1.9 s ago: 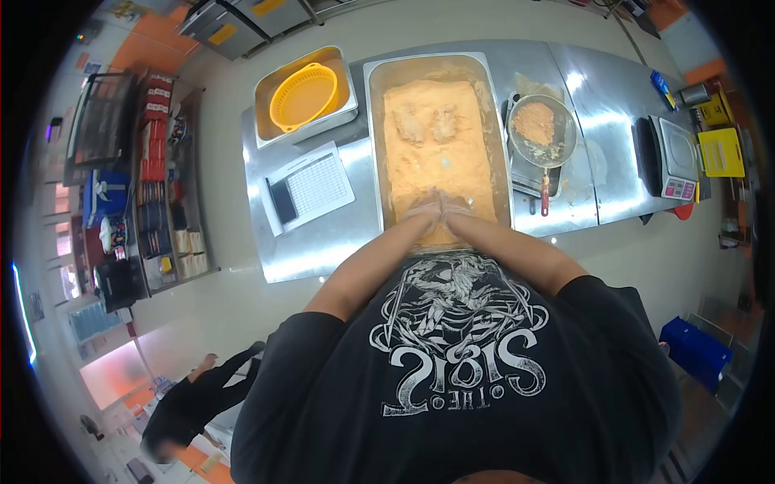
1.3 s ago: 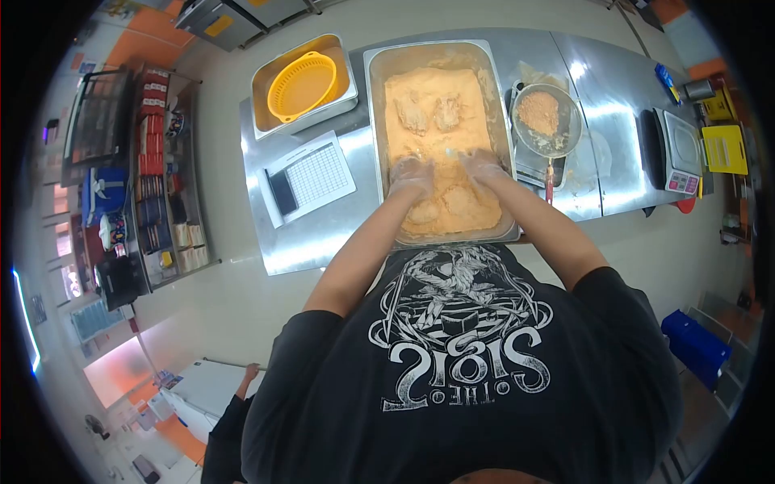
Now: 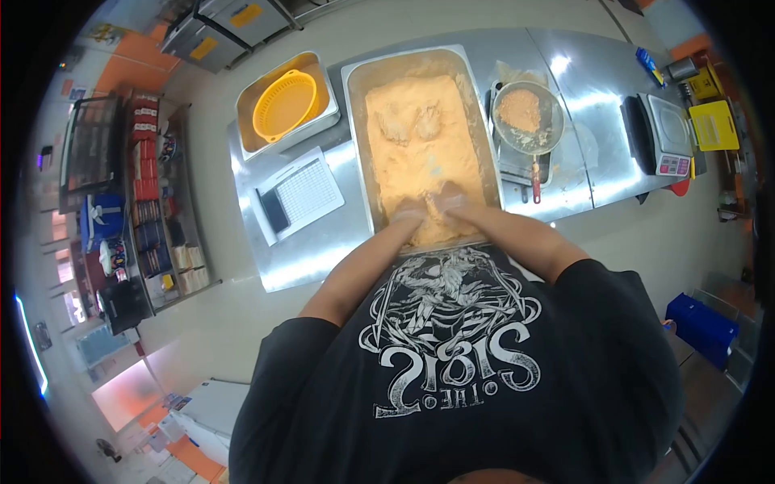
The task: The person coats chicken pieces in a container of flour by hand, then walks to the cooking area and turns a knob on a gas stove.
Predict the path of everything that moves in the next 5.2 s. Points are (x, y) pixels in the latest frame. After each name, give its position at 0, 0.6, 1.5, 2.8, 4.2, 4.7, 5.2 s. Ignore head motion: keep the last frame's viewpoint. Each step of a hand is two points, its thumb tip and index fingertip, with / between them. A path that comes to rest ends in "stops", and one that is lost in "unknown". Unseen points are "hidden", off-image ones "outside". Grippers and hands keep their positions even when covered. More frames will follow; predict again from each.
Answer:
right hand: (428, 194)/(442, 190) (443, 196)/(455, 200) (443, 184)/(451, 179) (438, 193)/(446, 181) (437, 191)/(454, 193) (433, 205)/(446, 203) (450, 196)/(452, 183)

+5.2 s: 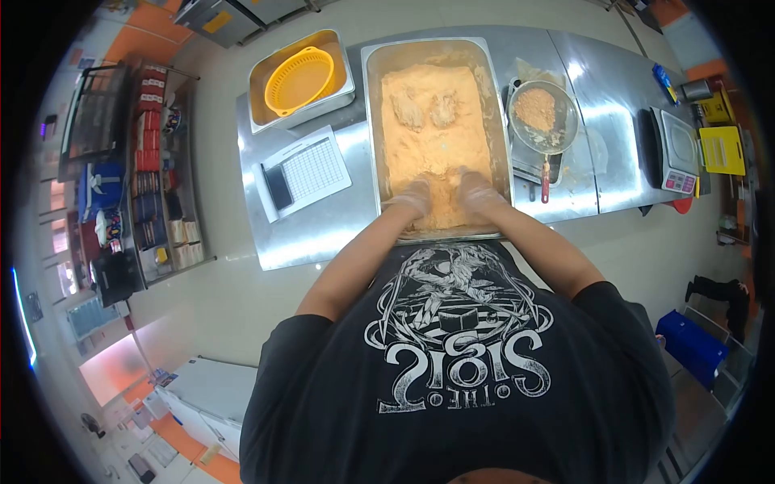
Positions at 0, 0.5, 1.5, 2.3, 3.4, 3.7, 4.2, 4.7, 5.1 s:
left hand: (426, 192)/(424, 188) (415, 182)/(416, 174) (437, 194)/(434, 193) (430, 194)/(429, 188) (438, 182)/(432, 184) (431, 189)/(423, 190) (440, 179)/(431, 183) (442, 196)/(430, 190) (432, 189)/(431, 182)
right hand: (461, 185)/(463, 173) (462, 187)/(462, 182) (425, 184)/(436, 184) (443, 204)/(449, 188) (432, 179)/(440, 179) (450, 200)/(454, 188) (442, 173)/(446, 175) (448, 201)/(453, 201) (442, 182)/(452, 186)

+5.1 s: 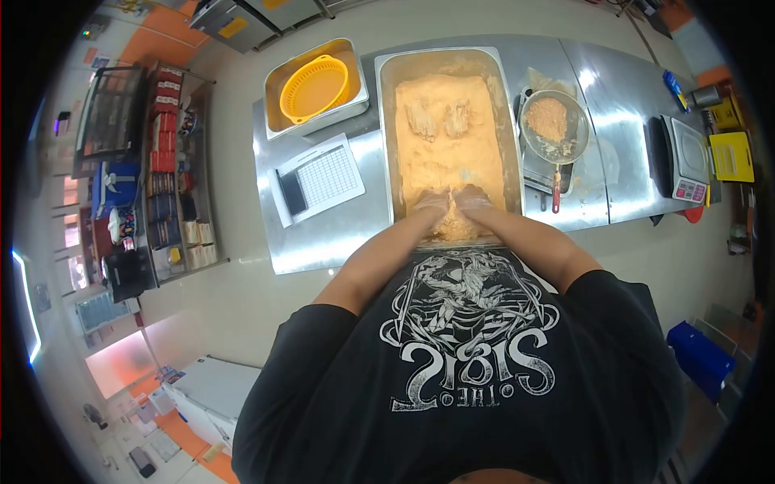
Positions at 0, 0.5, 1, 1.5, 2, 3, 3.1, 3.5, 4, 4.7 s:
flour-coated chicken piece: hidden hidden hidden (433, 167) (432, 151) (431, 150) (433, 146) (433, 165) (435, 149) (424, 91)
flour-coated chicken piece: hidden hidden hidden (464, 172) (464, 152) (453, 153) (453, 150) (458, 168) (460, 152) (465, 91)
left hand: (445, 199)/(443, 192) (445, 213)/(449, 208) (425, 213)/(422, 199) (434, 167)/(421, 159) (440, 162)/(429, 154) (440, 164)/(434, 157) (443, 161)/(434, 150) (436, 191)/(440, 185) (441, 153)/(432, 145) (430, 98)/(421, 89)
right hand: (455, 192)/(464, 196) (460, 206)/(469, 207) (479, 206)/(488, 205) (469, 175)/(475, 170) (463, 160)/(468, 154) (453, 157)/(453, 138) (453, 157)/(453, 140) (473, 184)/(474, 185) (461, 152)/(463, 150) (472, 95)/(476, 92)

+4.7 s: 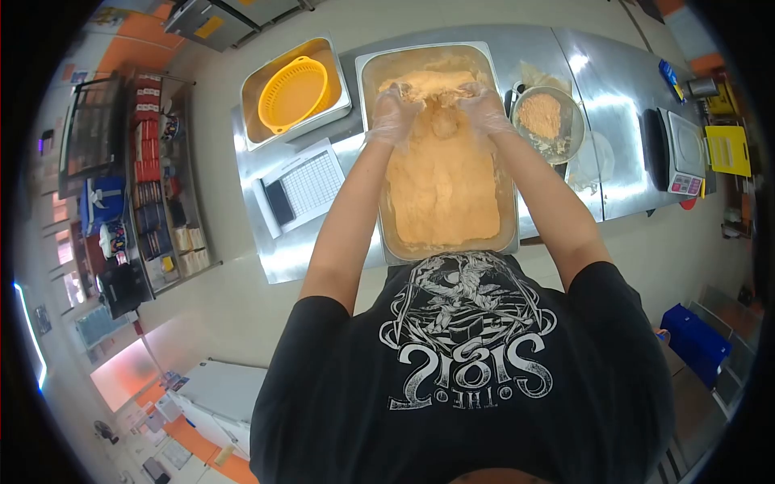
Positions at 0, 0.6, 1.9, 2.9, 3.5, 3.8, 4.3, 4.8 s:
flour-coated chicken piece: (453, 92) (435, 89) (435, 89) (435, 89) (435, 89) (435, 89) hidden hidden
lightly floured long chicken piece: (407, 119) (406, 115) (424, 119) (424, 119) (424, 119) (424, 119) hidden hidden
left hand: (416, 103)/(406, 93) (417, 126)/(398, 121) (434, 198)/(431, 186) (415, 156)/(444, 172) (433, 211)/(454, 216) (478, 189)/(497, 197) (379, 308)/(398, 307) (189, 262)/(204, 259)
right hand: (461, 97)/(465, 92) (443, 123)/(459, 121) (435, 194)/(440, 185) (440, 162)/(444, 162) (453, 206)/(463, 201) (488, 207)/(478, 189) (479, 219)/(485, 218) (230, 251)/(241, 244)

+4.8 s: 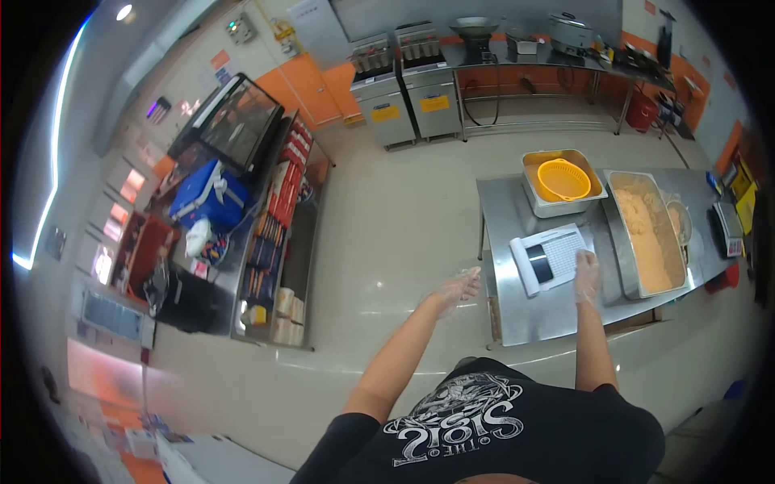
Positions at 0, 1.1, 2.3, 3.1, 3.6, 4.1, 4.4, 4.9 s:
left hand: (475, 273)/(478, 284) (343, 247)/(344, 251) (482, 65)/(480, 69) (489, 58)/(487, 61) (489, 58)/(487, 62) (487, 58)/(490, 60) (487, 57)/(491, 57) (484, 61)/(485, 62)
right hand: (581, 252)/(580, 254) (433, 165)/(435, 167) (541, 102)/(541, 105) (573, 97)/(574, 97) (578, 80)/(579, 82) (586, 92)/(587, 93) (576, 83)/(577, 86) (583, 92)/(584, 94)

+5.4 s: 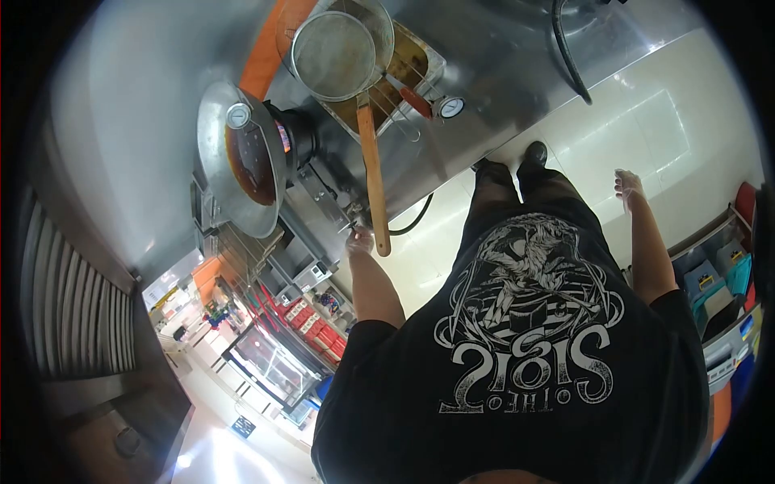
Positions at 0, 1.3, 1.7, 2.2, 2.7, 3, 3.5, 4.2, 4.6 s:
left hand: (353, 228)/(356, 226) (365, 239)/(362, 235) (407, 276)/(409, 275) (458, 312)/(464, 315) (483, 333)/(490, 333) (462, 331)/(469, 332) (418, 342)/(424, 341) (422, 346)/(424, 344) (434, 360)/(435, 355)
right hand: (617, 171)/(616, 175) (612, 165)/(614, 171) (588, 147)/(591, 152) (549, 149)/(546, 151) (476, 211)/(475, 206) (442, 231)/(446, 227) (377, 264)/(379, 259) (384, 276)/(383, 269) (408, 272)/(408, 267)

